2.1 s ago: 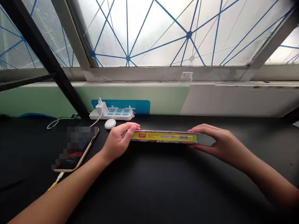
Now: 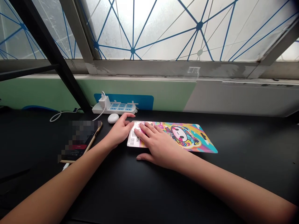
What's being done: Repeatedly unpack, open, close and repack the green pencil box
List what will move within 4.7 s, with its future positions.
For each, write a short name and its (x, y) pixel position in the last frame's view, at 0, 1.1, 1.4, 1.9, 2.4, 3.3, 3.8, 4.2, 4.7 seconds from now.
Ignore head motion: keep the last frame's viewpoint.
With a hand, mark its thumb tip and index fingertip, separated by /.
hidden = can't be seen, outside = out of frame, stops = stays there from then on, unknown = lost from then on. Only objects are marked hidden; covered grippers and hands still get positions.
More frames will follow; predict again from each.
green pencil box with cartoon lids: hidden (155, 133) (148, 130) (153, 128) (158, 126) (158, 127) (159, 126) (160, 127) (158, 124)
colorful printed backing card: (169, 136) (214, 140) (224, 140) (226, 136) (168, 158) (168, 152) stops
clear plastic blister tray: hidden (158, 134) (152, 132) (156, 129) (162, 126) (162, 127) (162, 126) stops
left hand: (137, 123)/(136, 117) (127, 123)/(124, 121) (121, 121)/(120, 120) (127, 122)/(126, 120) (137, 124)/(135, 114) (137, 135)/(150, 129) (144, 133)/(150, 128) (144, 131)/(150, 126) (141, 128)/(140, 109)
right hand: (136, 159)/(135, 130) (187, 149)/(176, 133) (199, 144)/(182, 131) (214, 140)/(190, 126) (132, 179)/(133, 151) (139, 165)/(136, 150) (169, 126)/(170, 123) (172, 132)/(171, 121) (172, 132)/(176, 120)

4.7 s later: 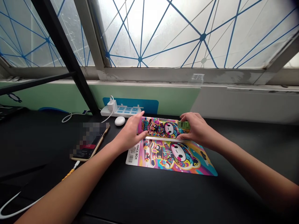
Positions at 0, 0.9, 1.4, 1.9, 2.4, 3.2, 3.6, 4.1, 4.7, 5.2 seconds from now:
green pencil box with cartoon lids: (164, 128) (171, 156) (173, 156) (177, 163) (176, 158) (175, 156) (173, 155) (174, 155) (174, 156) (175, 158)
left hand: (147, 131)/(146, 113) (141, 163)/(146, 154) (140, 165)/(140, 140) (139, 172)/(139, 131) (142, 153)/(141, 143) (144, 151)/(139, 153) (144, 169)/(140, 137) (142, 167)/(139, 132) (143, 160)/(147, 143) (143, 162)/(144, 138)
right hand: (177, 136)/(181, 124) (205, 173)/(193, 172) (197, 169)/(192, 153) (206, 143)/(208, 151) (223, 165)/(198, 154) (199, 151)/(212, 163) (200, 152)/(200, 142) (166, 144)/(166, 145) (183, 156)/(174, 153) (212, 215)/(199, 156)

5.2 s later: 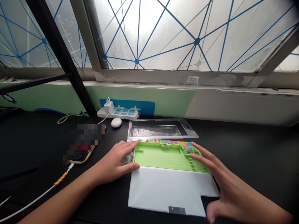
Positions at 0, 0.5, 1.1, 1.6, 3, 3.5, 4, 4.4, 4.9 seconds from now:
green pencil box with cartoon lids: (170, 159) (171, 156) (169, 125) (160, 130) (154, 127) (151, 131) (147, 140) stops
colorful printed backing card: (166, 155) (166, 155) (166, 155) (166, 155) (173, 181) (199, 140) (210, 155) (213, 147) (211, 148)
clear plastic blister tray: (162, 129) (162, 129) (162, 129) (162, 129) (157, 128) (154, 132) (151, 141) stops
left hand: (138, 164)/(139, 140) (131, 155)/(138, 136) (148, 133)/(141, 114) (141, 131)/(140, 124) (146, 131)/(147, 128) (150, 143)/(152, 129) (152, 156)/(153, 133) (147, 153)/(157, 136) (148, 154)/(157, 137)
right hand: (205, 217)/(192, 157) (204, 160)/(198, 142) (192, 138)/(191, 118) (177, 136)/(174, 128) (161, 158)/(172, 155) (190, 127)/(201, 136) (178, 137)/(187, 144) (186, 132)/(198, 139) (186, 130)/(197, 137)

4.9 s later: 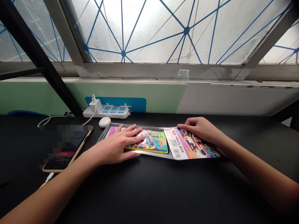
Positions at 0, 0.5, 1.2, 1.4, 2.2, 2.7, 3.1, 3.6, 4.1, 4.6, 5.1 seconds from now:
green pencil box with cartoon lids: (137, 140) (146, 148) (156, 149) (154, 150) hidden hidden hidden hidden hidden (161, 132) (156, 137)
colorful printed backing card: (201, 144) (196, 150) (206, 154) (196, 153) (169, 151) (164, 152) (164, 152) (166, 153) (163, 142) (161, 137) (157, 148)
clear plastic blister tray: (140, 141) (147, 149) (153, 151) (150, 151) (158, 152) hidden hidden hidden hidden (159, 132) (155, 138)
left hand: (137, 154)/(147, 136) (155, 167)/(158, 142) (114, 126)/(130, 114) (116, 126)/(131, 115) (116, 121)/(126, 114) (118, 122)/(123, 114) (129, 131)/(124, 118) (129, 129)/(127, 122) (127, 122)/(133, 121) (119, 118)/(132, 125) (139, 150)/(139, 126)
right hand: (176, 126)/(187, 132) (166, 132)/(175, 138) (187, 147)/(178, 138) (176, 145)/(171, 134) (153, 145)/(152, 126) (203, 120)/(187, 121) (182, 136)/(180, 135) (180, 141)/(183, 141) (189, 137)/(195, 132) (194, 137)/(198, 139) (179, 151)/(173, 137)

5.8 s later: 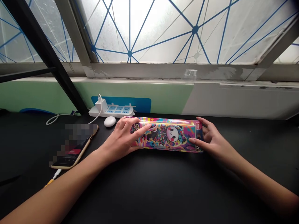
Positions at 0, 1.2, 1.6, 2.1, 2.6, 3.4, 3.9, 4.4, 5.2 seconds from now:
green pencil box with cartoon lids: (166, 135) hidden hidden hidden hidden hidden hidden hidden (157, 132)
colorful printed backing card: (166, 132) (164, 135) (162, 135) (162, 135) (164, 134) (165, 136) (166, 136) (168, 135) (182, 133)
clear plastic blister tray: (166, 134) hidden hidden hidden hidden hidden hidden hidden (159, 133)
left hand: (141, 143)/(152, 126) (130, 132)/(134, 123) (132, 130)/(131, 121) (129, 127)/(128, 121) (134, 126)/(131, 125) (134, 128)/(132, 127) (134, 128)/(133, 127) (136, 128)/(133, 125) (130, 126)/(126, 122)
right hand: (190, 138)/(196, 118) (189, 152)/(181, 136) (188, 151)/(179, 134) (194, 134)/(197, 138) (195, 130)/(199, 138) (198, 133)/(211, 144) (198, 134)/(211, 143) (199, 133)/(211, 142) (211, 128)/(222, 138)

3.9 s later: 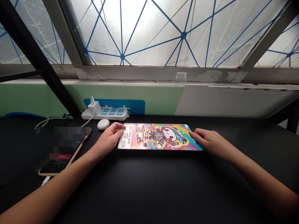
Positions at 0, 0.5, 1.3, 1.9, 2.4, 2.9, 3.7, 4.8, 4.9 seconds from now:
green pencil box with cartoon lids: hidden hidden (150, 133) (150, 132) (140, 130) (139, 130) (144, 127) (148, 129) (148, 129)
colorful printed backing card: (159, 137) (161, 136) (175, 133) (172, 130) (187, 131) (184, 131) (203, 147) (149, 153) (149, 153)
clear plastic blister tray: hidden hidden (152, 134) (152, 133) (142, 131) (140, 131) (146, 128) (152, 129) (152, 130)
left hand: (127, 130)/(126, 129) (129, 129)/(126, 127) (123, 128)/(120, 124) (125, 129)/(123, 125) (111, 125)/(115, 123) (141, 145)/(144, 131) (127, 126)/(132, 121) (128, 136)/(133, 126) (127, 137)/(133, 127)
right hand: (189, 133)/(201, 142) (190, 132)/(201, 141) (201, 127)/(211, 137) (198, 127)/(202, 136) (212, 126)/(216, 134) (183, 140)/(166, 128) (195, 157)/(174, 137) (132, 169)/(131, 147) (133, 169)/(132, 147)

